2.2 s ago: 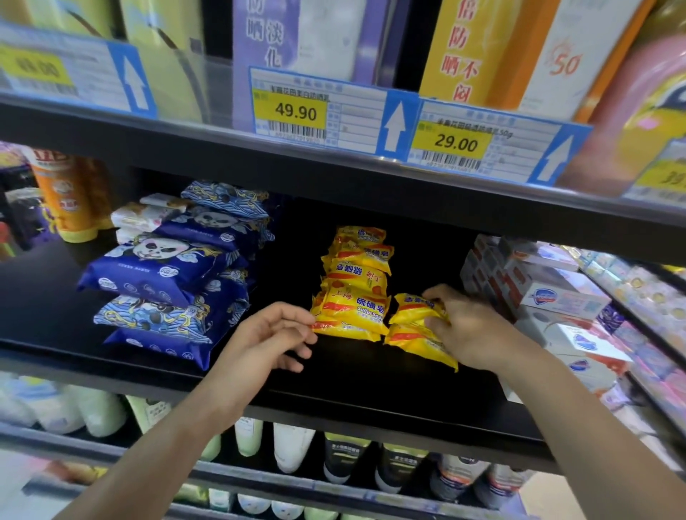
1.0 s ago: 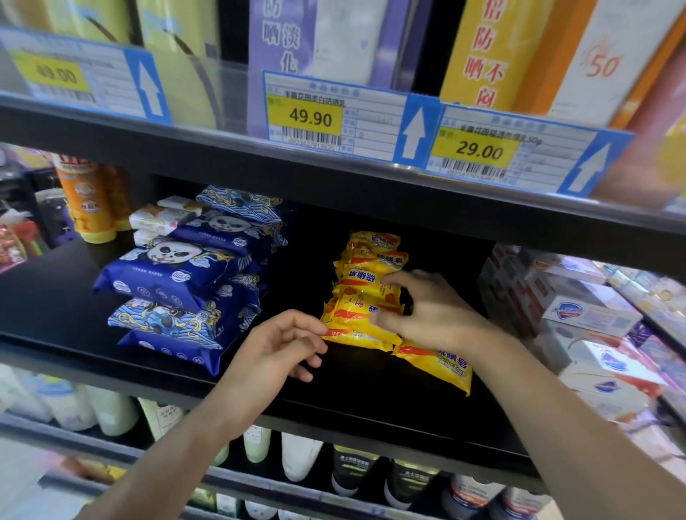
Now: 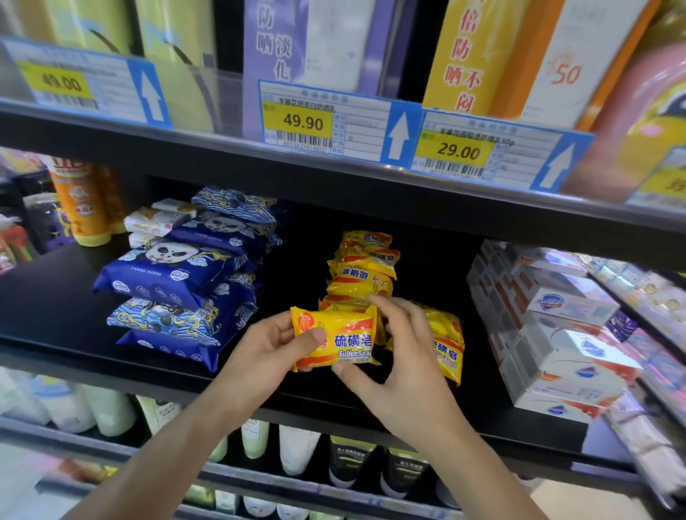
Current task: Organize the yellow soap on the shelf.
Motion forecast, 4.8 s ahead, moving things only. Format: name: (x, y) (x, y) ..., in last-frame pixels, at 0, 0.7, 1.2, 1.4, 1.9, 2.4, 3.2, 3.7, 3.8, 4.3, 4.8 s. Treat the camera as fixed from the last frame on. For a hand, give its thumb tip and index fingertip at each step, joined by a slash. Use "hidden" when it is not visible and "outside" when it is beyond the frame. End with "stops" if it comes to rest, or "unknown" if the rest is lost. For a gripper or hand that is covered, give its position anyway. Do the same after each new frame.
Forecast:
yellow sulfur soap packet: (336, 337) (354, 343) (360, 337) (357, 345) (350, 351) (340, 344) (358, 341) (357, 347) (357, 350) (351, 355) (361, 350)
left hand: (320, 331)/(329, 323) (312, 318)/(333, 328) (305, 300)/(327, 337) (314, 294)/(333, 324) (331, 332)/(334, 323) (326, 338)/(324, 297) (306, 311)/(329, 328) (330, 313)/(337, 331) (334, 326)/(338, 331) (331, 347)/(331, 326) (336, 350)/(336, 320)
right hand: (338, 367)/(367, 296) (366, 351)/(366, 337) (366, 360)/(376, 332) (361, 367)/(369, 339) (358, 374)/(365, 330) (374, 341)/(375, 323) (376, 355)/(384, 331) (370, 371)/(377, 346) (367, 373)/(375, 349) (351, 386)/(358, 343) (358, 375)/(356, 332)

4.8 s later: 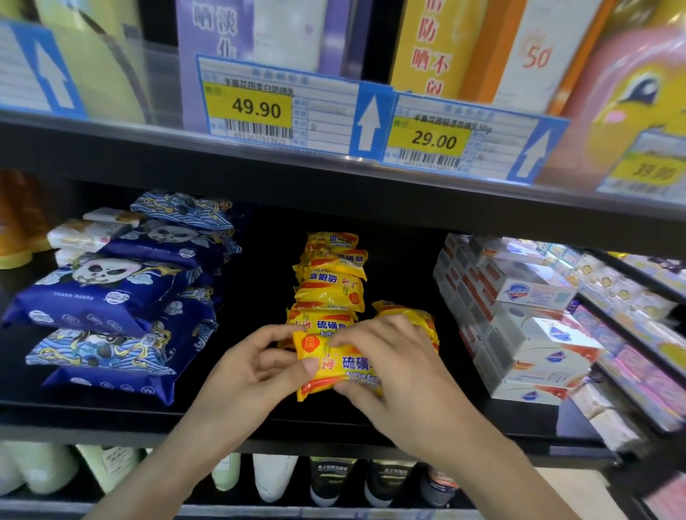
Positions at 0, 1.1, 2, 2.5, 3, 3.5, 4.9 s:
yellow sulfur soap packet: (338, 362) (389, 291) (404, 299) stops
yellow sulfur soap packet: (323, 319) (323, 319) (315, 354) (301, 346) (325, 348) (327, 350) (314, 363)
left hand: (309, 364)/(307, 331) (290, 417)/(297, 394) (291, 352)/(275, 317) (290, 339)/(300, 331) (280, 346)/(295, 342) (263, 325)/(290, 342) (286, 359)/(291, 336)
right hand: (336, 388)/(330, 343) (386, 275)/(382, 268) (321, 377)/(310, 317) (326, 358)/(345, 309) (337, 357)/(332, 349) (339, 362)/(342, 333) (334, 358)/(346, 315)

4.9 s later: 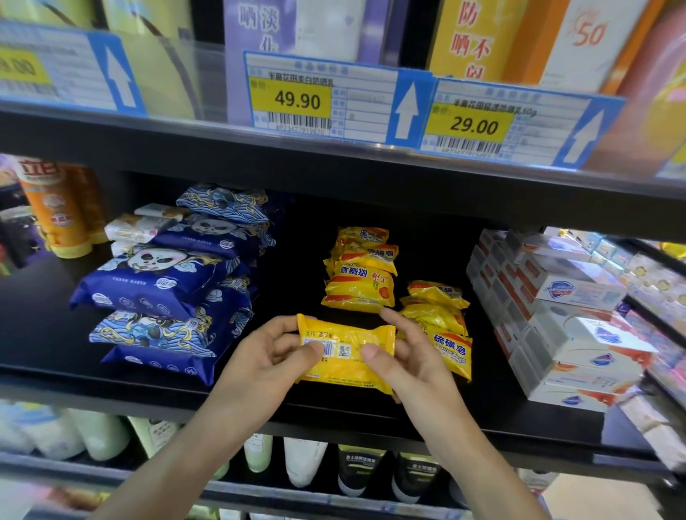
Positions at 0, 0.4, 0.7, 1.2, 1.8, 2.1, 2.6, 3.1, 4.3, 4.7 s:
yellow sulfur soap packet: (345, 353) (351, 349) (362, 338) (352, 349) (344, 353) (341, 356) (429, 288) (427, 291) (436, 306) (436, 306)
yellow sulfur soap packet: (367, 254) (367, 254) (367, 254) (367, 254) (367, 254) (367, 254) (367, 254) (367, 254) (340, 334) (333, 344)
left hand: (317, 348)/(322, 327) (325, 354)/(331, 337) (303, 321)/(320, 329) (304, 307)/(321, 326) (315, 344)/(317, 319) (324, 351)/(323, 321) (328, 366)/(341, 349) (325, 376)/(333, 359) (301, 321)/(320, 327) (319, 346)/(319, 333)
right hand: (365, 348)/(377, 307) (362, 358)/(365, 340) (369, 354)/(379, 332) (364, 372)/(373, 347) (351, 390)/(356, 359) (327, 387)/(333, 345) (432, 297)/(426, 273) (403, 285)/(408, 267) (348, 359)/(345, 317) (346, 353)/(369, 299)

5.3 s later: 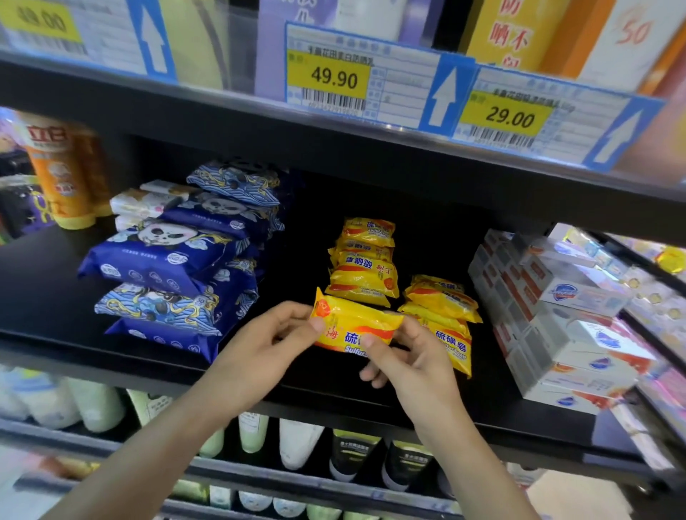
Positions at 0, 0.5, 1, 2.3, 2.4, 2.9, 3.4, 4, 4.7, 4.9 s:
yellow sulfur soap packet: (355, 326) (355, 326) (349, 340) (344, 330) (347, 330) (360, 323) (349, 334) (349, 336) (440, 275) (438, 275)
left hand: (321, 323)/(327, 325) (296, 294)/(307, 337) (320, 311)/(327, 315) (318, 339)/(323, 313) (320, 340)/(323, 312) (298, 297)/(321, 323) (316, 323)/(321, 306) (324, 339)/(323, 290) (326, 357)/(328, 340) (326, 355)/(328, 338)
right hand: (361, 336)/(367, 327) (360, 346)/(372, 321) (353, 364)/(360, 335) (355, 343)/(360, 317) (357, 342)/(363, 319) (364, 348)/(372, 322) (349, 364)/(360, 327) (340, 365)/(338, 326) (444, 284)/(433, 269) (438, 274)/(427, 261)

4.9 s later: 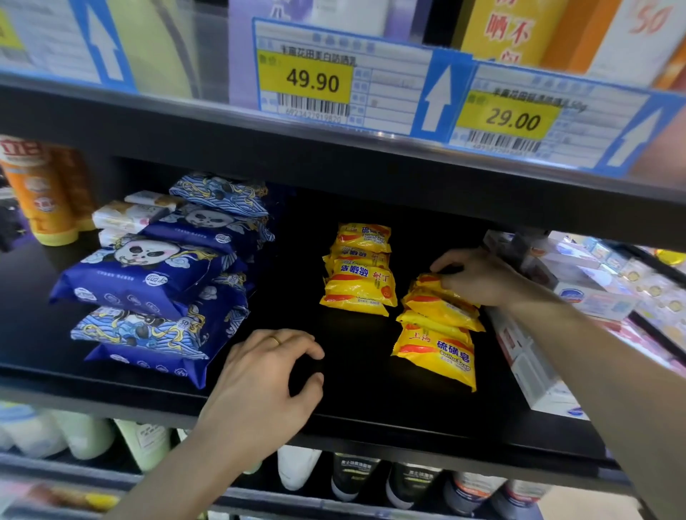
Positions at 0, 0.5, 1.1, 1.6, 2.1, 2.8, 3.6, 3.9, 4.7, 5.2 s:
yellow sulfur soap packet: (360, 281) (355, 280) (332, 331) (330, 351) (339, 345) (338, 348) (333, 351) (333, 348) (343, 345) (340, 359)
left hand: (322, 374)/(324, 354) (316, 369)/(319, 352) (308, 322)/(304, 307) (311, 338)/(322, 331) (315, 339)/(325, 334) (292, 311)/(313, 329) (308, 345)/(313, 328) (305, 347)/(312, 331) (295, 325)/(316, 339) (307, 323)/(321, 333)
right hand: (438, 280)/(426, 267) (360, 291)/(358, 254) (344, 352)/(334, 303) (353, 342)/(358, 317) (358, 347)/(357, 328) (352, 372)/(356, 344) (382, 334)/(376, 312) (351, 351)/(353, 326) (353, 359)/(358, 333) (342, 379)/(351, 346)

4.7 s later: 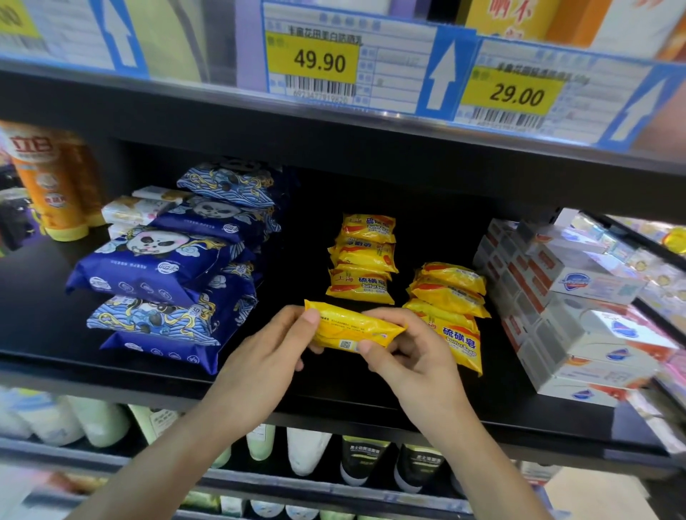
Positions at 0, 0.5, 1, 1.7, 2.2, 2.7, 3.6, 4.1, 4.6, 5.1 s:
yellow sulfur soap packet: (352, 328) (349, 342) (337, 342) (418, 312) (442, 316) (444, 317) stops
yellow sulfur soap packet: (360, 286) (360, 286) (360, 286) (360, 286) (360, 286) (353, 279) (336, 328) (330, 328) (347, 331) (351, 329)
left hand: (304, 310)/(324, 326) (315, 309)/(328, 320) (314, 339)/(315, 305) (325, 347)/(325, 307) (332, 363)/(336, 341) (331, 357)/(334, 341) (318, 312)/(324, 309) (314, 317)/(321, 314) (318, 322)/(325, 311) (287, 293)/(323, 309)
right hand: (361, 345)/(365, 319) (350, 364)/(358, 331) (329, 380)/(339, 345) (412, 337)/(409, 300) (429, 339)/(426, 304) (356, 294)/(354, 264) (339, 351)/(329, 286) (361, 335)/(376, 299) (364, 338)/(370, 319) (362, 352)/(369, 328)

